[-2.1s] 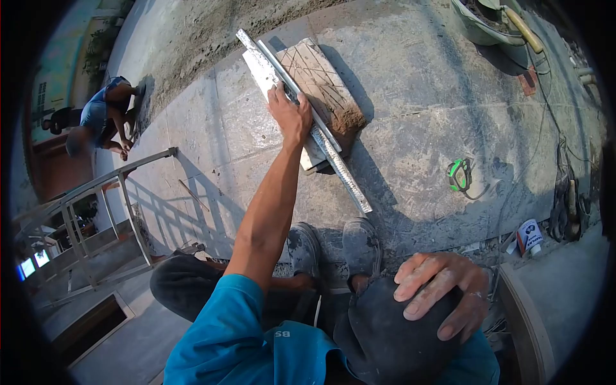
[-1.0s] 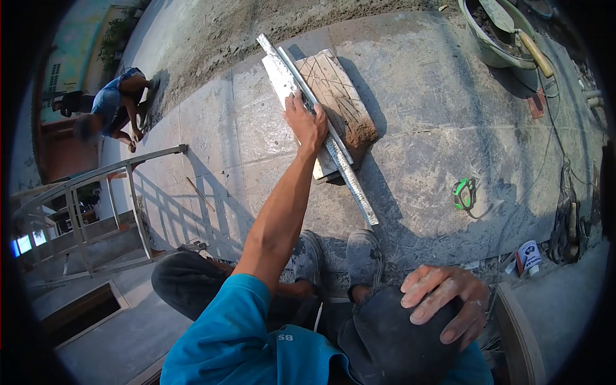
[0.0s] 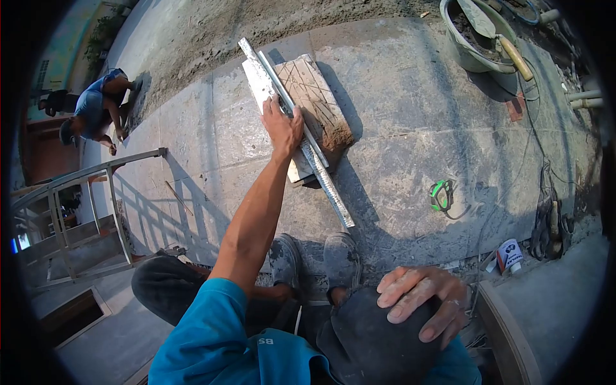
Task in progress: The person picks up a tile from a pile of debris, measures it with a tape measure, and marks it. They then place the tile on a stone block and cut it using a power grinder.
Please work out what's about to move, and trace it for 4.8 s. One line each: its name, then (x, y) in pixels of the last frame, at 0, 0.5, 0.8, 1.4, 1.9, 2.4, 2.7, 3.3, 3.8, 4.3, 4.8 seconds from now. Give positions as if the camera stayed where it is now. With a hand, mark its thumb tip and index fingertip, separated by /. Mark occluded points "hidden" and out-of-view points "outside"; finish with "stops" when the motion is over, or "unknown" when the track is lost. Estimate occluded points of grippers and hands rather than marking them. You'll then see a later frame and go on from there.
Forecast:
blue angle grinder: hidden hidden (432, 347) (418, 336) (496, 268) (486, 202) (458, 186) (449, 210) (441, 218) (402, 186) (397, 188)
left hand: (296, 108)/(276, 94) (294, 104)/(266, 87) (254, 217)/(265, 201) (262, 270)/(277, 253) (420, 296)/(449, 255) (447, 302)/(468, 262) (426, 264)/(430, 239) (418, 264)/(424, 243) (419, 247)/(432, 231) (388, 220)/(406, 201) (387, 222)/(400, 202)
right hand: (445, 346)/(421, 337) (451, 347)/(420, 318) (416, 338)/(404, 341) (408, 337)/(424, 328) (470, 304)/(504, 261) (543, 177)/(488, 155) (487, 175)/(448, 165) (472, 189)/(447, 181) (482, 291)/(485, 286) (460, 337)/(465, 329) (459, 320)/(461, 321)

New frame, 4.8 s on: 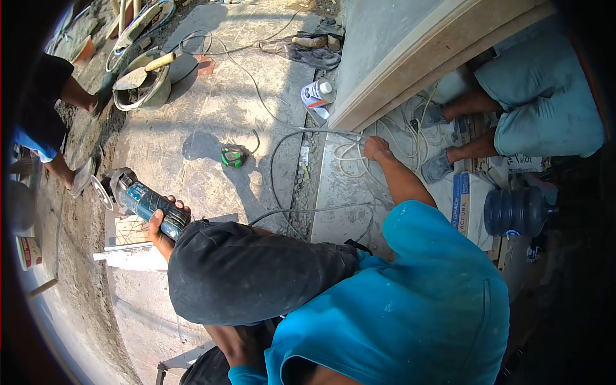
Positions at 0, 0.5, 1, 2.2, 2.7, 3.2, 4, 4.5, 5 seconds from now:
blue angle grinder: (142, 200) (158, 189) (159, 191) hidden hidden hidden (160, 191) (184, 177) (187, 170)
left hand: (158, 211)/(166, 199) (174, 201)/(181, 192) (177, 202)/(188, 194) unknown
right hand: (364, 149)/(368, 147) (428, 162)/(431, 165) (424, 171)/(425, 171) (416, 177)/(426, 176) (419, 177)/(422, 177) (417, 177)/(419, 177) (357, 176)/(354, 182) (190, 161)/(182, 184) (191, 168)/(191, 181)

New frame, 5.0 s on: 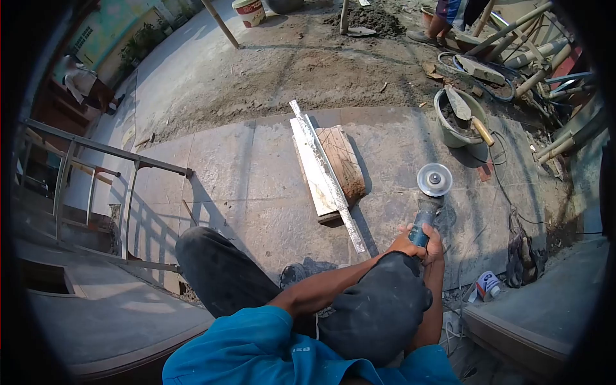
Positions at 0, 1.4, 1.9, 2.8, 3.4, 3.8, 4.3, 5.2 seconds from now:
blue angle grinder: (425, 214) (426, 225) (421, 231) (415, 197) (341, 122) (330, 120) (329, 121) (332, 125)
long metal straightedge: (329, 175) (329, 176) (329, 177) (329, 175) (326, 166) stops
left hand: (427, 250)/(419, 244) (327, 188)/(315, 146) stops
right hand: (431, 220)/(416, 219) (426, 229)/(421, 225) (420, 235)/(415, 228) (414, 200)/(411, 195) (335, 124)/(338, 123) (324, 121)/(330, 123) (324, 124)/(329, 124) (325, 128)/(330, 129)

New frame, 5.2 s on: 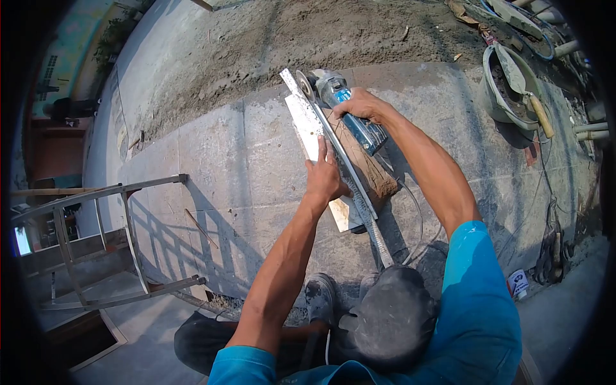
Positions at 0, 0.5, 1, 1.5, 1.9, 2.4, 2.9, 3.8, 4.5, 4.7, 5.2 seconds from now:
blue angle grinder: (346, 108) (357, 124) (369, 146) (385, 176) (400, 200) (416, 234) (424, 249) (415, 229) (382, 168) (371, 146) (344, 108)
right hand: (337, 116)/(344, 112) (348, 134)/(354, 129) (362, 155)/(367, 150) (378, 185)/(383, 176) (391, 214)/(396, 192) (408, 249)/(418, 219) (417, 266)/(430, 229) (406, 242)/(415, 219) (374, 178)/(379, 169) (361, 155)/(367, 149) (334, 118)/(345, 115)

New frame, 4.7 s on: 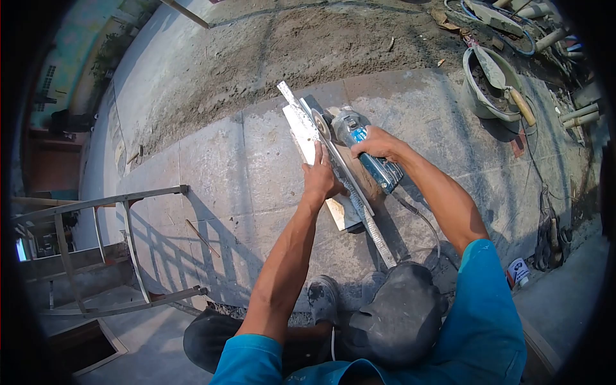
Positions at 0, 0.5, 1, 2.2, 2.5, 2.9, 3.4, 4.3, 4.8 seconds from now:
blue angle grinder: (364, 146) (338, 114) (328, 104) (498, 241) (478, 232) (343, 230) (319, 207) (296, 126) (298, 127)
long metal straightedge: (339, 172) (336, 169) (335, 169) (287, 194) (289, 191) (286, 187) stops
left hand: (345, 196)/(321, 145) (344, 195)/(320, 147) (347, 197)/(320, 146) (289, 192)/(278, 190) (289, 187)/(279, 188) (317, 234)/(331, 237) (321, 210)/(319, 198) (335, 200)/(319, 191) (334, 200)/(320, 190)
right hand: (355, 155)/(360, 149) (329, 123)/(339, 121) (318, 111)/(329, 107) (498, 258)/(491, 243) (484, 246)/(462, 224) (350, 226)/(329, 236) (325, 233)/(325, 204) (290, 143)/(306, 125) (290, 143)/(308, 127)

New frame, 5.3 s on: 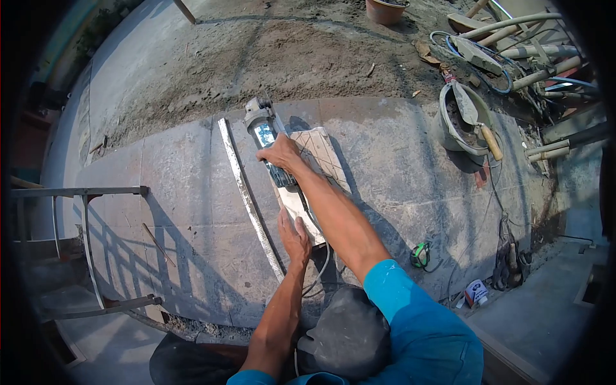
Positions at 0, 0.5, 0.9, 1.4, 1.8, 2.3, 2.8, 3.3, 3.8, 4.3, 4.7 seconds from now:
blue angle grinder: (269, 141) (268, 142) (268, 143) (269, 144) (271, 147) (271, 150) (274, 153) (276, 157) (278, 164) (281, 171) (282, 173)
right hand: (260, 159)/(279, 146) (261, 160)/(278, 146) (261, 161)/(278, 150) (263, 162)/(278, 153) (265, 165)/(279, 157) (265, 167)/(280, 158) (267, 171)/(282, 160) (268, 176)/(285, 164) (271, 184)/(288, 169) (275, 189)/(290, 174) (276, 192)/(290, 180)

